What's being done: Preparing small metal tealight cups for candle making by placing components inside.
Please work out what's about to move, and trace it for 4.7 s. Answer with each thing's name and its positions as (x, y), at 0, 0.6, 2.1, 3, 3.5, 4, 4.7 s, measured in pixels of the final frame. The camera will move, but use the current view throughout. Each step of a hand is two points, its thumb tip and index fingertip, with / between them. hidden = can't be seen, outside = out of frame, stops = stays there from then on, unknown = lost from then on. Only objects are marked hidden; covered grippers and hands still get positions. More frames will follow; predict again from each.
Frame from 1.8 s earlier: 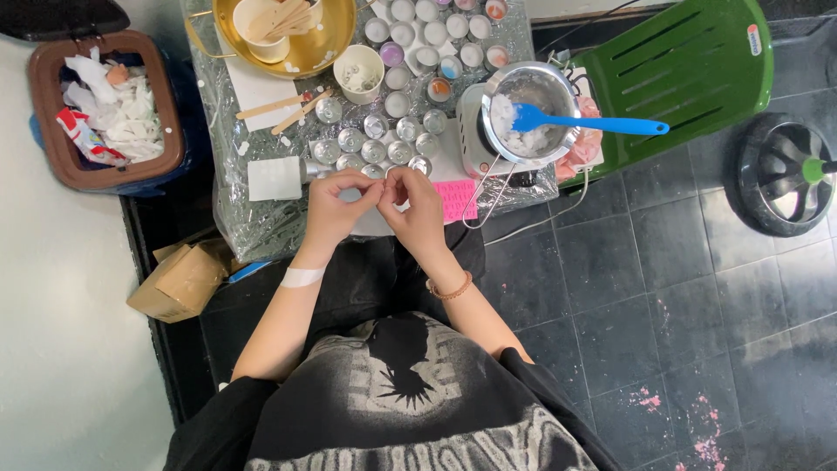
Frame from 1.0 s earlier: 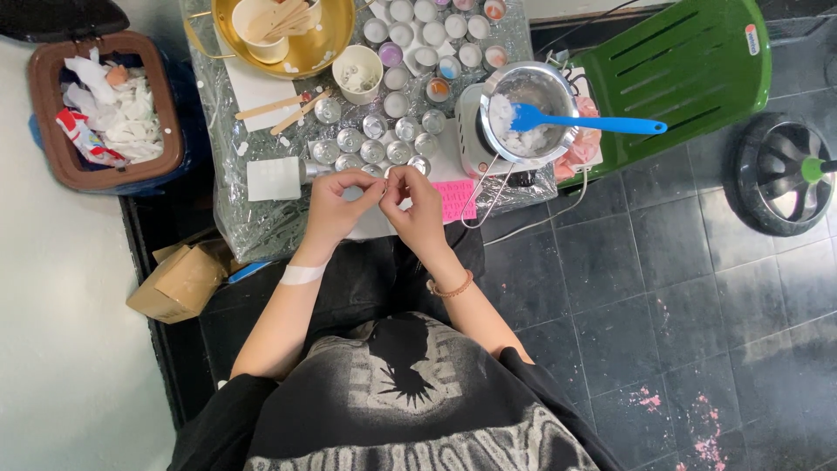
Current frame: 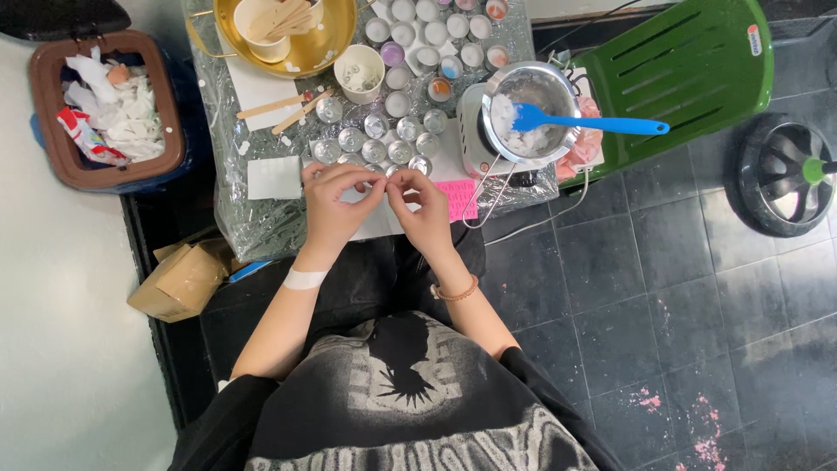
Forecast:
tiny adhesive wick sticker: (386, 181) (388, 180) (384, 191) (390, 199) (389, 198) (390, 195) (396, 188)
left hand: (384, 183)/(377, 182) (386, 183)/(380, 183) (380, 194)/(381, 188) (383, 208)/(386, 203) (382, 205)/(385, 199) (386, 205)/(381, 195) (393, 194)/(387, 183)
right hand: (388, 187)/(390, 181) (390, 185)/(389, 183) (389, 194)/(402, 173) (387, 208)/(394, 192) (388, 206)/(395, 191) (389, 203)/(396, 186) (398, 192)/(408, 180)

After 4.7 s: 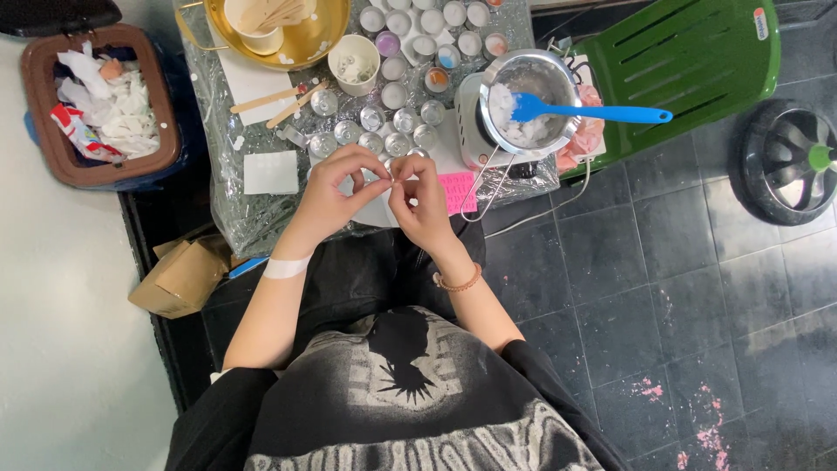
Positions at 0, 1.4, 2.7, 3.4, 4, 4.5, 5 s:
tiny adhesive wick sticker: (392, 181) (385, 185) (327, 152) hidden hidden hidden hidden
left hand: (389, 187)/(383, 176) (380, 182)/(378, 176) (327, 158)/(321, 157) (314, 157)/(305, 157) (307, 162)/(300, 156) (334, 165)/(325, 156) (337, 163)/(334, 155)
right hand: (395, 185)/(404, 172) (387, 190)/(391, 184) (393, 162)/(404, 164) (341, 54)/(345, 48) (323, 184)/(324, 175) (342, 179)/(352, 158) (341, 179)/(350, 160)

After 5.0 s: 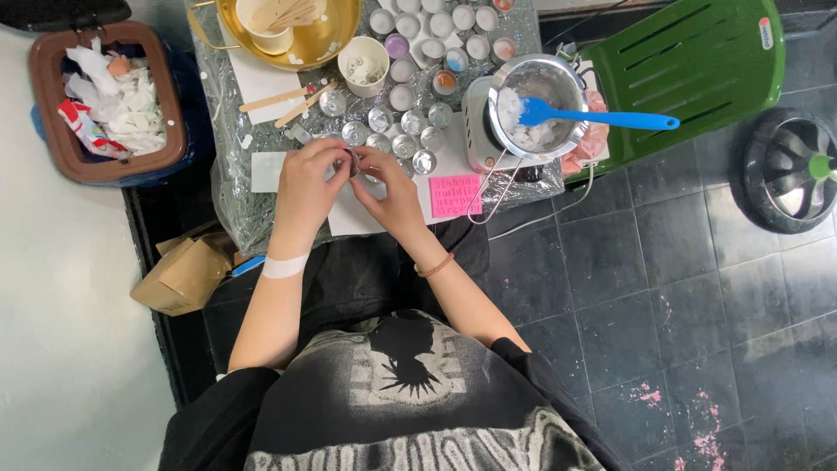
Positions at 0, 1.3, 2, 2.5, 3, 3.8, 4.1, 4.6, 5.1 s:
small metal tealight cup: (352, 162) (362, 156) (351, 145) (370, 148) (369, 153) (364, 164) (364, 161) (366, 163) (346, 191)
small metal tealight cup: hidden hidden hidden hidden hidden (269, 113) (269, 113) (244, 109) (299, 133)
left hand: (348, 164)/(345, 156) (366, 179)/(350, 149) (366, 168)/(347, 136) (378, 170)/(358, 139) (379, 172)/(364, 142) (371, 180)/(349, 139) (368, 180)/(353, 148) (285, 127)/(265, 104) (312, 142)/(287, 114)
right hand: (351, 180)/(361, 161) (372, 70)/(381, 61) (373, 141)/(379, 134) (375, 155)/(381, 146) (378, 159)/(380, 148) (368, 170)/(371, 165) (356, 180)/(369, 143) (364, 177)/(372, 145) (357, 211)/(341, 176)

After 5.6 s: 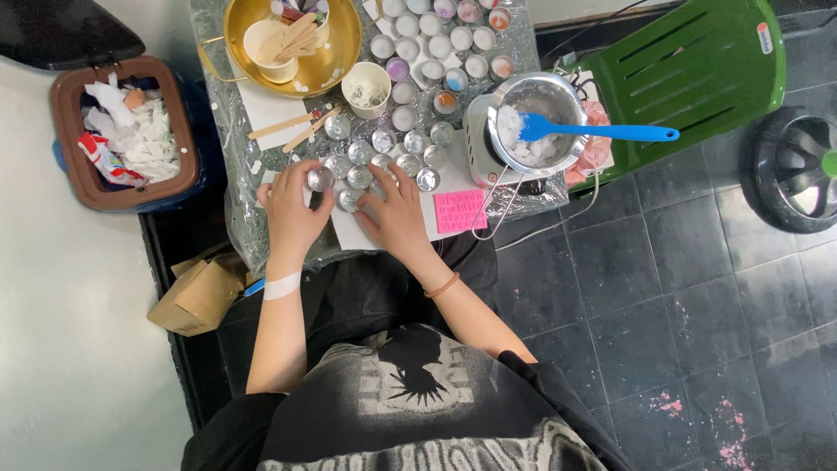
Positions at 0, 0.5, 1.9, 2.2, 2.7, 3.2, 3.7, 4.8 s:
white square sticker sheet: (285, 196) (285, 196) (285, 196) (297, 194) (324, 192) (287, 176) stops
small metal tealight cup: (318, 179) (325, 186) hidden hidden hidden (373, 214) stops
left hand: (327, 187)/(313, 165) (334, 196)/(314, 160) (304, 197)/(285, 177) (300, 187)/(280, 176) (329, 183)/(323, 172) (272, 169)/(263, 161) (378, 189)/(374, 183) (375, 188)/(370, 187)
right hand: (360, 214)/(363, 202) (362, 216)/(365, 207) (351, 198)/(353, 189) (349, 198)/(350, 191) (340, 185)/(339, 170) (376, 186)/(379, 178) (389, 185)/(382, 178) (383, 187)/(382, 181)

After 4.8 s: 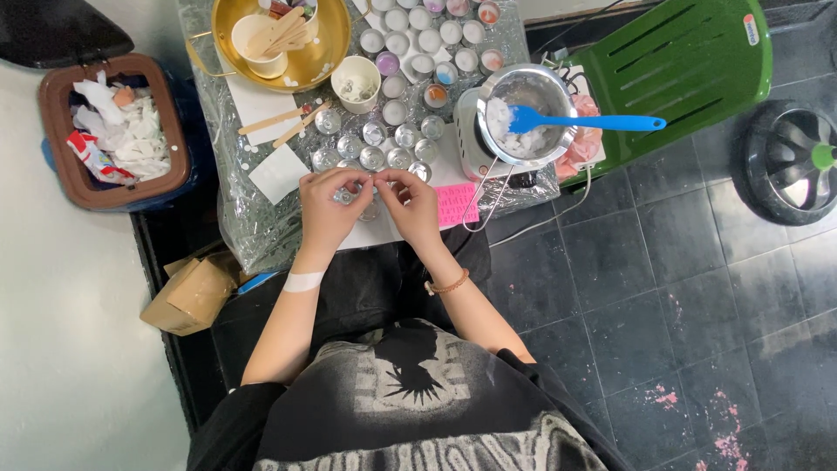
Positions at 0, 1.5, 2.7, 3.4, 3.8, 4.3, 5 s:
left hand: (370, 184)/(365, 183) (371, 185)/(367, 180) (373, 181)/(372, 171) (366, 175)/(366, 170) (367, 178)/(367, 172) (370, 170)/(371, 165) (292, 85)/(298, 82)
right hand: (378, 184)/(377, 178) (381, 184)/(376, 181) (379, 174)/(383, 172) (380, 177)/(376, 172) (376, 181)/(380, 173) (380, 177)/(385, 173) (395, 177)/(400, 174)

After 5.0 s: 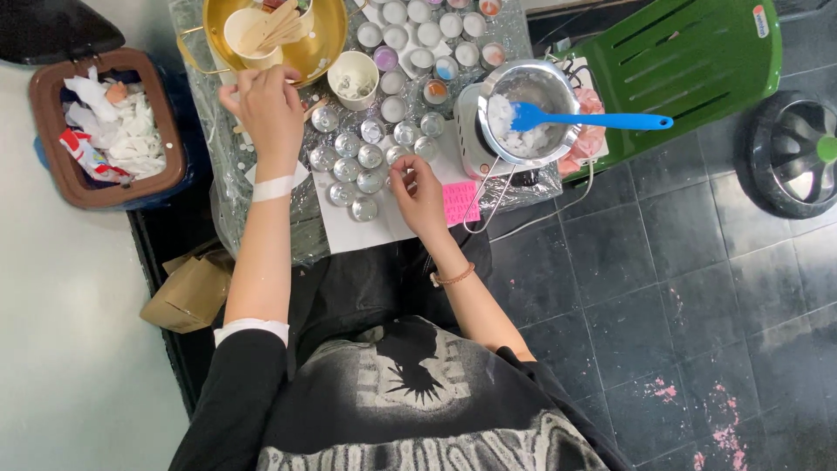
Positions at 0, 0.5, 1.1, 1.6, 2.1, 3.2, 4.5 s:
small metal tealight cup: (364, 208) (364, 208) (362, 213) (360, 186) (364, 183) (365, 173) (345, 167)
left hand: (284, 80)/(290, 77) (349, 178)/(353, 172) (361, 207)/(362, 197) (353, 182)/(354, 176) (366, 178)/(364, 171) (352, 169)/(360, 168) (336, 170)/(340, 169)
right hand: (391, 173)/(396, 170) (386, 175)/(387, 169) (386, 181)/(387, 176) (380, 185)/(375, 181) (378, 186)/(378, 177) (370, 188)/(376, 158) (371, 122)/(371, 119)

